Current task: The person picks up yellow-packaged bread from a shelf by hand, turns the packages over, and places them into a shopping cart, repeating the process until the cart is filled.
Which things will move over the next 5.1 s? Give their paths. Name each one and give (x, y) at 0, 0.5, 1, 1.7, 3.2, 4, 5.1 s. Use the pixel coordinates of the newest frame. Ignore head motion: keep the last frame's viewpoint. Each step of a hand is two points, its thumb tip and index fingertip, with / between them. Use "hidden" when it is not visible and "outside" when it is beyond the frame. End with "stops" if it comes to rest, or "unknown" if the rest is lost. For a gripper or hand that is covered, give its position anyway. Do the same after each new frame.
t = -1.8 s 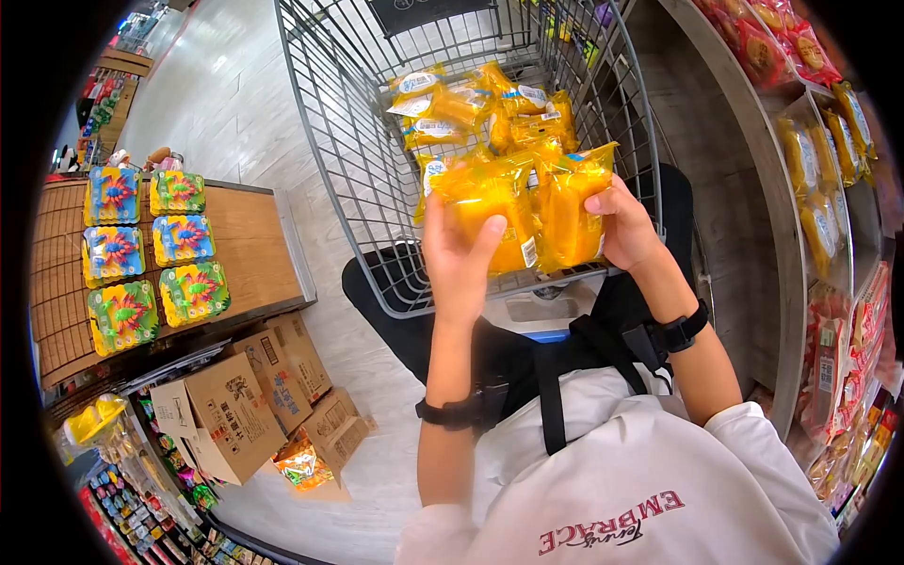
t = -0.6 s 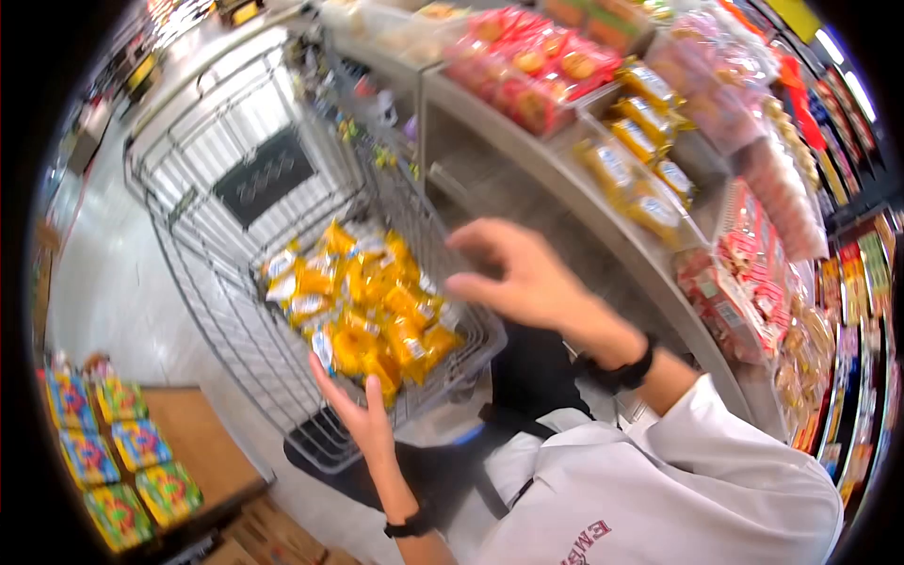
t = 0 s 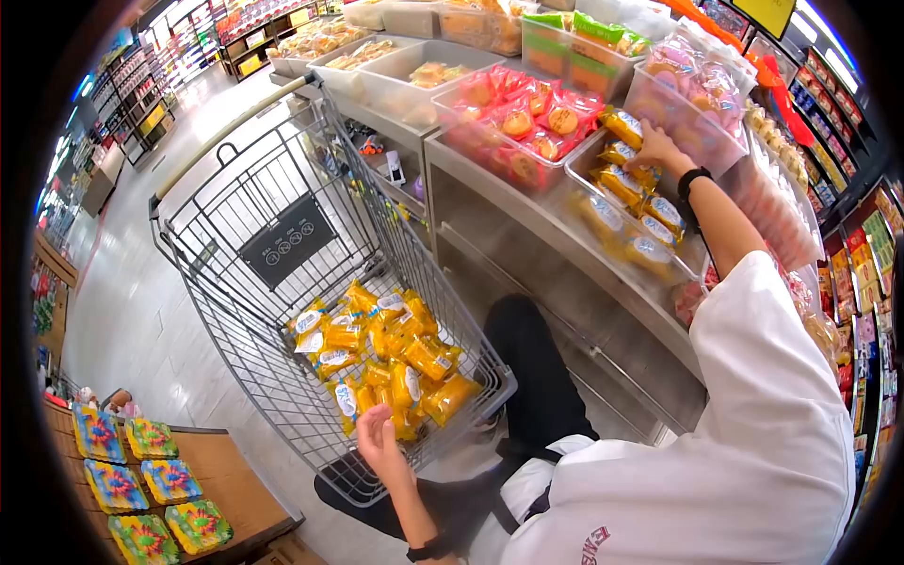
yellow bread packet: (623, 129) (624, 137) (631, 147) (454, 318) (387, 417) (365, 415) (370, 430)
yellow bread packet: (621, 155) (621, 155) (631, 176) (479, 273) (410, 420) (416, 404) (425, 391)
left hand: (389, 420)/(378, 406) (392, 416)/(388, 405) (393, 417)/(392, 410) (405, 429)/(372, 392) (400, 418)/(357, 399) (382, 423)/(330, 410) (381, 439)/(357, 418)
right hand: (628, 162)/(642, 115) (629, 167)/(630, 144) (635, 175)/(648, 162) (489, 332)/(453, 280) (410, 447)/(394, 395) (429, 424)/(407, 372) (424, 403)/(425, 375)

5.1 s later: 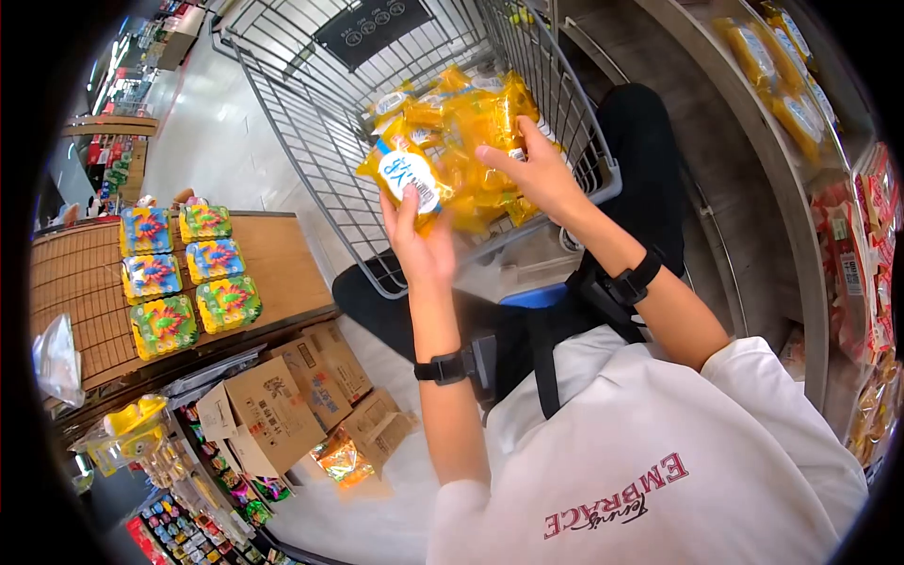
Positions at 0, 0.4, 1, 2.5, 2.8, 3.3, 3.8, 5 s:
yellow bread packet: (407, 175) (422, 184) (421, 186) (439, 192) (435, 189) (446, 172) (446, 172) hidden
yellow bread packet: (487, 138) (488, 151) (488, 155) (493, 163) (489, 161) (490, 177) (490, 177) hidden
yellow bread packet: hidden hidden hidden hidden hidden hidden (778, 14) (443, 209)
yellow bread packet: hidden hidden hidden hidden hidden (786, 27) (780, 41) (516, 172)
left hand: (411, 182)/(394, 157) (427, 194)/(406, 165) (435, 201)/(392, 174) (469, 199)/(391, 167) (464, 200)/(389, 177) (448, 202)/(430, 177) (441, 214)/(442, 197) (418, 194)/(401, 175)
right hand: (480, 148)/(494, 125) (485, 153)/(496, 134) (476, 163)/(484, 136) (477, 175)/(482, 143) (474, 180)/(484, 155) unknown

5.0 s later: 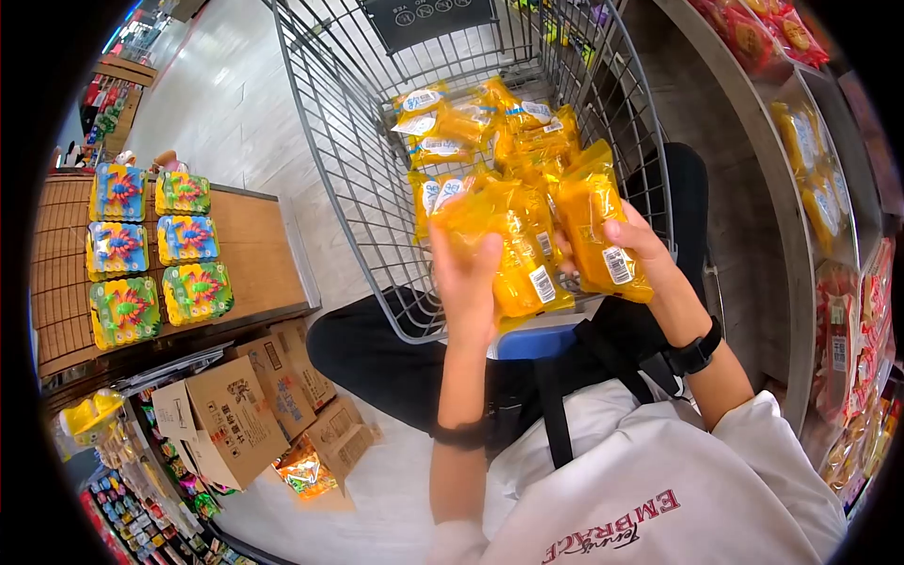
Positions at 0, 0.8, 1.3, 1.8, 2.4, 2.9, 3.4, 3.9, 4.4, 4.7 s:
yellow bread packet: (506, 247) (507, 255) (505, 253) (481, 241) (490, 181) (490, 181) hidden hidden hidden hidden
yellow bread packet: (599, 226) (589, 240) (591, 220) (593, 204) (580, 179) stops
yellow bread packet: (822, 209) (822, 209) (822, 209) (822, 209) (822, 209) (828, 202) (565, 213) (450, 292) (438, 282) (435, 284)
yellow bread packet: hidden hidden hidden hidden (848, 194) (847, 195) (621, 141) (526, 226) (488, 219) (480, 221)
left hand: (488, 227)/(461, 196) (513, 240)/(468, 191) (515, 241)/(469, 191) (442, 224)/(441, 202) (474, 229)/(464, 206) (478, 229)/(470, 212) (500, 304)/(492, 202) (409, 274)/(456, 216) (393, 266)/(439, 208) (392, 264)/(433, 210)
right hand: (611, 220)/(563, 199) (594, 234)/(559, 203) unknown

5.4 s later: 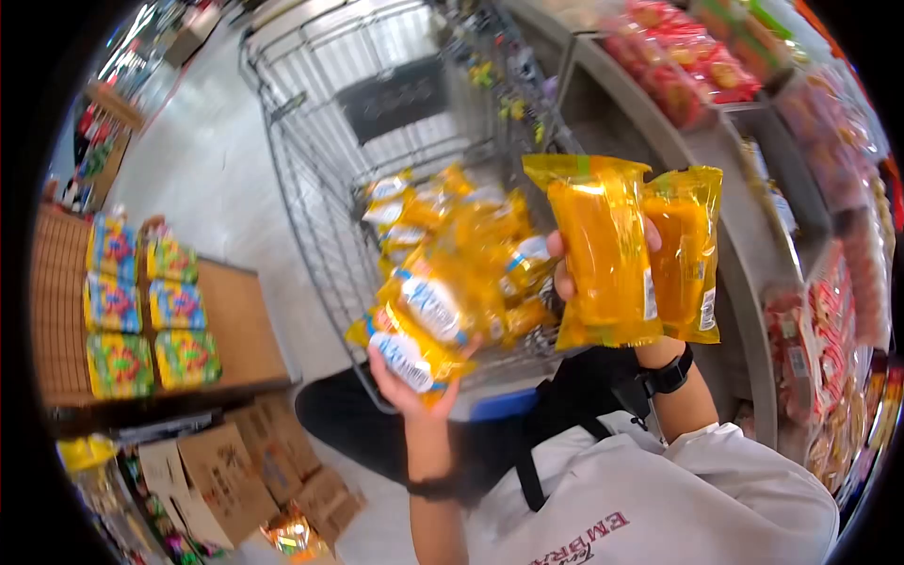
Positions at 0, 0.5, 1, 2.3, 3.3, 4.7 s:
yellow bread packet: (404, 359) (408, 361) (405, 365) (395, 365) (388, 350) (398, 354)
yellow bread packet: (435, 301) (437, 301) (437, 301) (430, 301) (414, 301) (424, 296)
yellow bread packet: (599, 251) (576, 334) (556, 331) (529, 349) (489, 218) (443, 225)
yellow bread packet: (682, 254) (632, 298) (606, 290) (609, 316) (554, 250) (514, 280)
right hand: (682, 214)/(661, 234) (640, 303)/(543, 349) (624, 305)/(527, 321) (615, 303)/(563, 300) (583, 236)/(528, 207) (503, 291)/(499, 245)

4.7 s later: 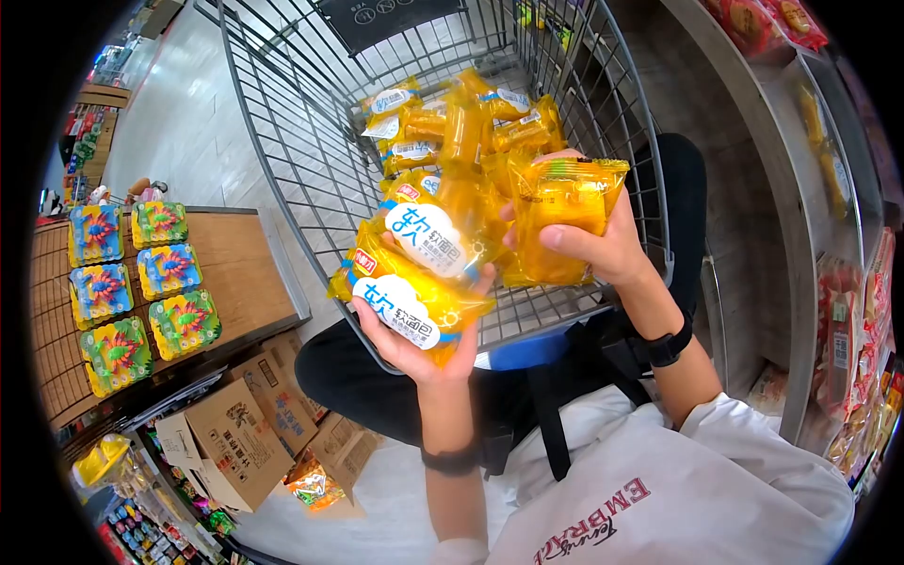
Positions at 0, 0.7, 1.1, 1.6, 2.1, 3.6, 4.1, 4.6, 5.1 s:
yellow bread packet: (403, 305) (418, 320) (421, 330) (427, 314) (423, 307) (467, 267) (473, 260) (517, 255) (517, 255)
yellow bread packet: (431, 233) (465, 227) (538, 198) (551, 201) (546, 208) (552, 183) (550, 179) (510, 226) (510, 226)
yellow bread packet: (562, 215) (647, 233) stops
left hand: (345, 300)/(388, 229) (382, 298)/(423, 225) (384, 300)/(431, 214) (386, 298)/(435, 239) (381, 295)/(428, 236) (523, 269)/(457, 212) (520, 266)/(462, 218) (462, 260)/(428, 216) (465, 261)/(454, 232)
right hand: (546, 230)/(537, 162) (498, 236)/(508, 147) (559, 190)/(518, 151) (556, 216)/(510, 168) (551, 228)/(508, 172) (534, 190)/(533, 147) (527, 189)/(533, 148) (872, 163)/(868, 141) (836, 180)/(842, 176)

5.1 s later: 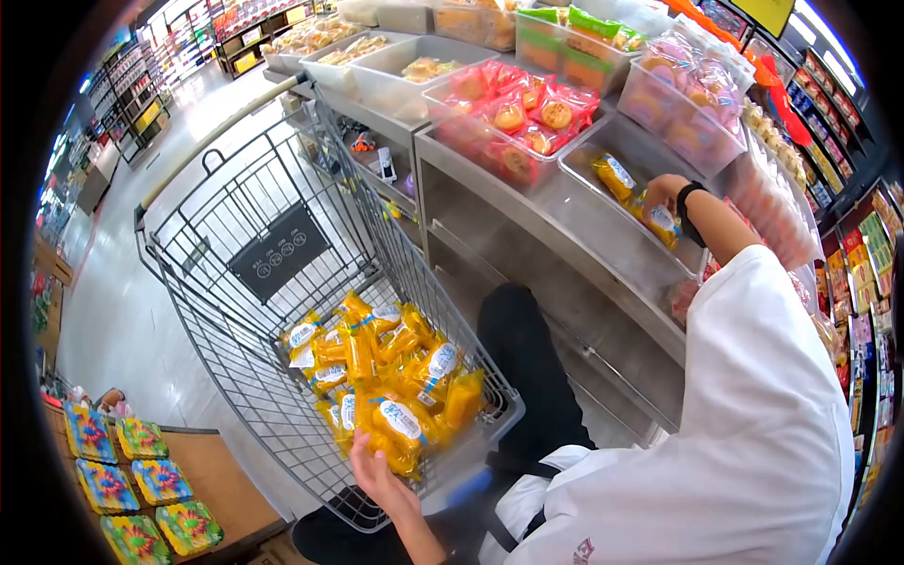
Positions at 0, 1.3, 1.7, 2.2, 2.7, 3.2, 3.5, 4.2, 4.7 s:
yellow bread packet: (658, 222) (388, 486) (390, 464) (392, 466) (393, 468) (401, 473) (416, 454) (398, 418) (394, 416)
yellow bread packet: (612, 177) (423, 447) (428, 405) (423, 410) (426, 414) (434, 428) (458, 427) (616, 163) (611, 188)
left hand: (380, 449)/(367, 434) (357, 476)/(367, 446) (374, 455)/(362, 437) (378, 451)/(366, 432) (376, 454)/(365, 434) (376, 466)/(364, 439) (397, 438)/(376, 407) (413, 431)/(394, 414) (415, 431)/(385, 407)
right hand: (648, 219)/(658, 206) (411, 427)/(384, 448) (422, 383)/(395, 400) (409, 417)/(400, 402) (412, 422)/(399, 404) (433, 433)/(396, 427) (462, 437)/(415, 430) (625, 181)/(622, 141) (613, 185)/(608, 155)

